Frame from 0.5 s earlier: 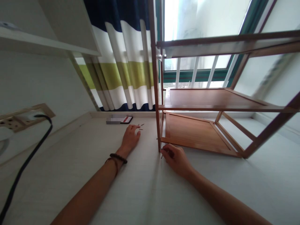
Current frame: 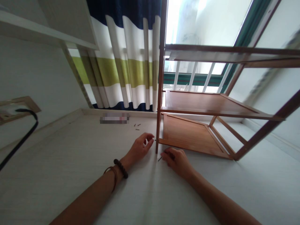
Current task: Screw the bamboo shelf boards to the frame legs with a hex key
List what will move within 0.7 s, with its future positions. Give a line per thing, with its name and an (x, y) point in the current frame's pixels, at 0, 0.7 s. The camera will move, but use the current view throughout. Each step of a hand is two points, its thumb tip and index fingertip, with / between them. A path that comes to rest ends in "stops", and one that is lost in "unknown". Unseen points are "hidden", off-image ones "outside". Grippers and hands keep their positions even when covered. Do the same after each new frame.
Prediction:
left hand: (152, 140)/(153, 139) (158, 151)/(157, 153)

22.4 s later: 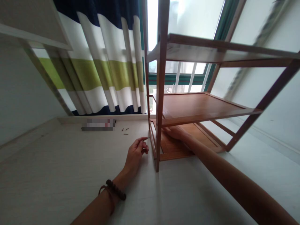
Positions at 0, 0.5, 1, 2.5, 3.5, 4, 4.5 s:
small dark screw: (126, 134) (126, 134) (126, 134) (126, 134) (126, 134) (126, 141) hidden
left hand: (146, 142)/(147, 139) (155, 161)/(160, 161) (153, 156)/(157, 155) (147, 159)/(142, 157) (124, 136)/(124, 133) (126, 141)/(124, 141) (158, 159)/(157, 159)
right hand: (162, 127)/(161, 125) (177, 158)/(167, 144) (173, 148)/(162, 139) (154, 164)/(149, 154) (164, 155)/(160, 155) (169, 151)/(163, 152) (158, 163)/(158, 159)

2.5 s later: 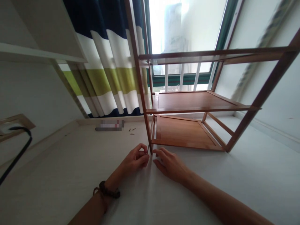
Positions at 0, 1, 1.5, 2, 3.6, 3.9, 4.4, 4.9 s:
bamboo shelf rack: (190, 101) (190, 101) (190, 101) (190, 101) (185, 100) (172, 100) stops
small dark screw: (132, 134) (133, 134) (132, 140) hidden hidden hidden (217, 136) (213, 139)
left hand: (150, 157)/(146, 155) (131, 136)/(131, 134) (132, 140)/(130, 141) (160, 157)/(160, 157) (156, 134)/(153, 135) (144, 130)/(143, 130) (144, 143)/(138, 142) (195, 157)/(193, 150)
right hand: (157, 162)/(152, 152) (166, 154)/(163, 154) (171, 150)/(165, 150) (161, 161)/(161, 157) unknown

